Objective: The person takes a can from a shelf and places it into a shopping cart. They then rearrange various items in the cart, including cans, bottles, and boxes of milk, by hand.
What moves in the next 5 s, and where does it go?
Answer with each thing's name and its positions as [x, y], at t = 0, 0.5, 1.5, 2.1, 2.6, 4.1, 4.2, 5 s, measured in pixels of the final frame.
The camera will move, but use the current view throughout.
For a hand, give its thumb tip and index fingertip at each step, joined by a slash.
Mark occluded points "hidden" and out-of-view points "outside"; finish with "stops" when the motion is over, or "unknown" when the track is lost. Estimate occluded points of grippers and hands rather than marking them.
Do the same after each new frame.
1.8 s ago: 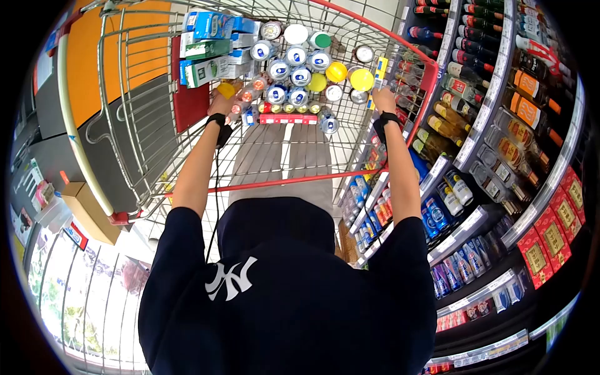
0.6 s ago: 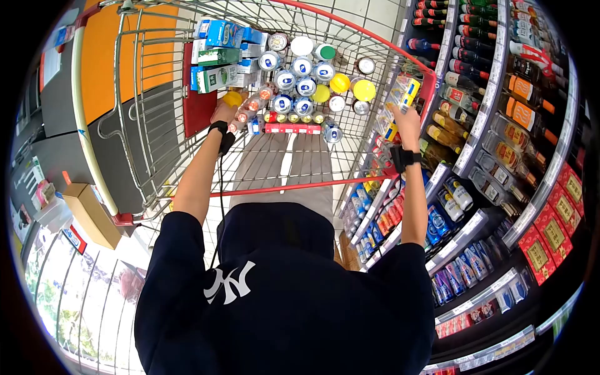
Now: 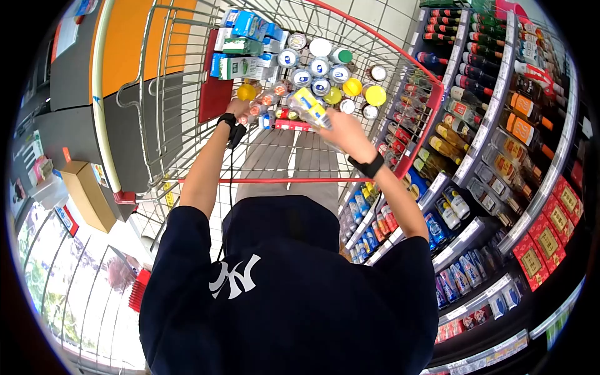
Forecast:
yellow and blue drink multipack: [314, 112] [289, 121] [299, 129] [300, 128] [299, 127] [304, 130] stops
blue and white milk carton: [266, 120] [266, 120] [266, 120] [268, 123] [265, 122] [217, 23] stops
red bottle with silver cap: [370, 112] [370, 112] [370, 112] [370, 112] [370, 112] [371, 111] [369, 111] [392, 112]
left hand: [247, 98]/[248, 106] [270, 110]/[272, 110] [271, 118]/[257, 112] [275, 119]/[260, 107] [264, 121]/[255, 121] [218, 14]/[202, 22] [220, 14]/[204, 22] [218, 19]/[198, 15]
right hand: [321, 127]/[330, 118] [294, 123]/[294, 119] [302, 134]/[305, 122] [300, 136]/[308, 123] [300, 136]/[309, 124] [362, 111]/[383, 111] [360, 110]/[385, 106] [386, 113]/[401, 110]

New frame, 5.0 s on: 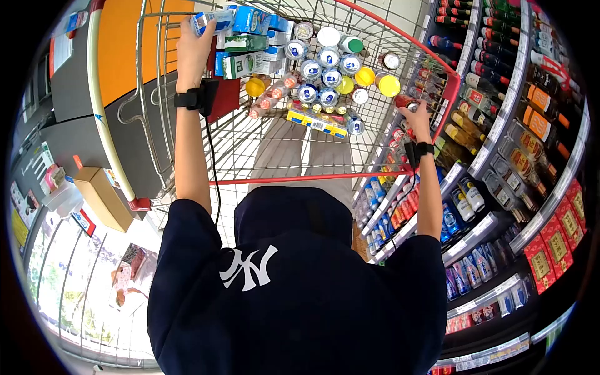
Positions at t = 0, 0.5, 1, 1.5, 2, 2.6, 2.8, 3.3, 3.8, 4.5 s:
red bottle with silver cap: [407, 103] [376, 64] [300, 32] [295, 29] [299, 31] stops
pink cup with wide yellow lid: [389, 85] [389, 85] [389, 85] [389, 85] [389, 85] [385, 83] [387, 82] [357, 66] [327, 36] [327, 35]
left hand: [214, 20]/[192, 17] [212, 22]/[191, 15] [208, 42]/[185, 28] [218, 63]/[214, 65] [251, 83]/[245, 81] [283, 96]/[277, 84] [284, 96]/[280, 84] [278, 97]/[274, 88] [277, 95]/[273, 87] [249, 90]/[247, 86]
right hand: [400, 104]/[416, 100] [370, 71]/[390, 56] [301, 42]/[307, 19] [291, 38]/[296, 16] [325, 51]/[330, 40] [376, 86]/[393, 70] [379, 86]/[394, 72] [345, 73]/[368, 54] [319, 44]/[334, 25] [320, 41]/[332, 21]

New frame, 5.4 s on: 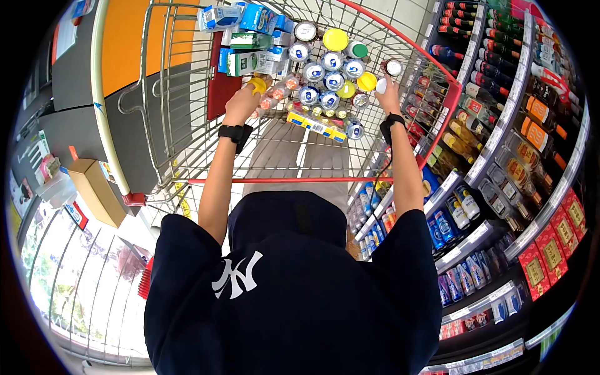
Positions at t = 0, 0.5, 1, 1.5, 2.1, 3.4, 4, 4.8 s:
purple cup with white lid: [382, 85] [384, 88] [394, 95] [392, 115] [325, 105] [240, 94] [245, 95] [248, 93]
left hand: [258, 91]/[254, 86] [257, 90]/[253, 85] [263, 84]/[252, 80] [275, 85]/[252, 75] [269, 88]/[250, 73] [259, 97]/[257, 91] [263, 97]/[261, 91] [269, 112]/[263, 103]
right hand: [375, 90]/[386, 70] [376, 91]/[388, 77] [390, 100]/[403, 88] [388, 123]/[401, 106] [324, 119]/[334, 93] [245, 103]/[243, 81] [256, 104]/[256, 86] [321, 119]/[324, 111]

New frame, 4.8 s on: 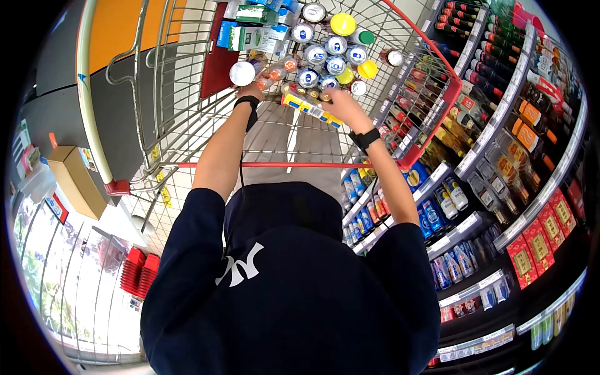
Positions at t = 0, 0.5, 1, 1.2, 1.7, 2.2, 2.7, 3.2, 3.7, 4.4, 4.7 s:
yellow and blue drink multipack: [312, 109] [308, 106] [310, 106] [310, 108] [317, 109] [311, 108] [296, 102] [270, 105] stops
pink drink bottle multipack: [275, 73] [277, 72] [278, 72] [281, 72] [287, 73] [284, 72] [278, 74] stops
left hand: [261, 94]/[255, 85] [262, 86]/[257, 77] [260, 81]/[257, 79] [262, 81]/[258, 78] [272, 83]/[263, 83] [266, 78]/[259, 75] [259, 89]/[257, 80] [254, 100]/[258, 95] [250, 98]/[256, 93] [263, 105]/[277, 96] [263, 103]/[279, 96]
right hand: [321, 103]/[324, 95] [313, 108]/[312, 101] [313, 113]/[313, 100] [313, 116]/[315, 100] [321, 100]/[328, 105] [320, 112]/[319, 106] [306, 109]/[306, 108] [274, 107]/[273, 105] [296, 106]/[298, 107] [306, 99]/[306, 100] [306, 98]/[307, 96]

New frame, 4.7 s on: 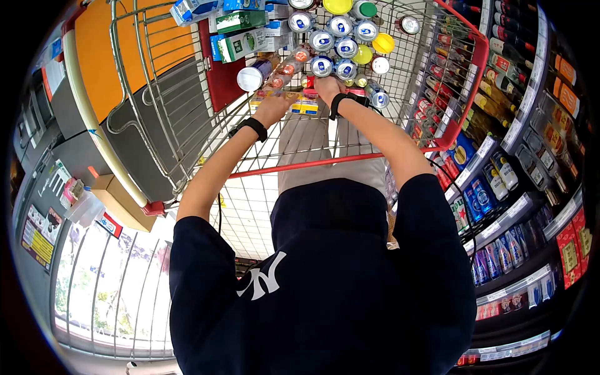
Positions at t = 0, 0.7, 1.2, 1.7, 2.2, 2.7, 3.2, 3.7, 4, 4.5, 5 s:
red and green bottle multipack: [333, 87] [319, 87] [295, 88] [297, 90] [305, 96] stops
silver can with blue tab: [345, 69] [345, 69] [345, 69] [345, 69] [344, 70] [343, 72] [336, 79] stops
silver can with blue tab: [379, 97] [379, 97] [379, 97] [379, 97] [379, 97] [379, 97] [379, 97] [379, 97] [374, 91] [367, 83] [355, 82]
left hand: [282, 101]/[297, 91] [282, 102]/[295, 92] [289, 108]/[294, 99] [294, 97]/[297, 90] [313, 88]/[306, 83] [327, 78]/[323, 53] [319, 84]/[319, 59] [323, 81]/[318, 59] [322, 83]/[325, 64] [319, 78]/[323, 63] [334, 87]/[344, 66]
right hand: [328, 86]/[329, 84] [316, 86]/[311, 76] [293, 87]/[290, 76] [307, 98]/[312, 92] [340, 79]/[355, 70] [336, 82]/[350, 64] [334, 87]/[345, 69] [344, 89]/[354, 78] [365, 100]/[378, 85] [362, 92]/[373, 79] [348, 86]/[358, 75]

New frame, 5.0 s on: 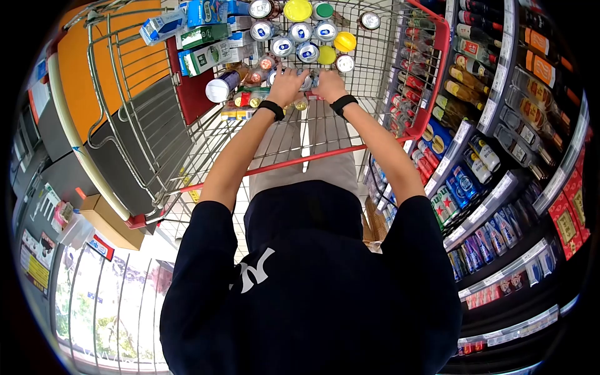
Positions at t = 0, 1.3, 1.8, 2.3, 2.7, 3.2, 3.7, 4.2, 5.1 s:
left hand: [299, 90]/[307, 69] [288, 57]/[288, 53] [286, 58]/[289, 33] [286, 66]/[287, 42] [288, 63]/[289, 36] [290, 81]/[271, 61] [288, 81]/[279, 64] [287, 86]/[283, 66] [308, 90]/[304, 69]
right hand: [314, 88]/[322, 75] [301, 60]/[312, 41] [297, 66]/[308, 48] [297, 71]/[312, 53] [296, 65]/[313, 49] [295, 76]/[313, 48] [294, 77]/[315, 47] [294, 75]/[325, 52] [319, 74]/[329, 78]

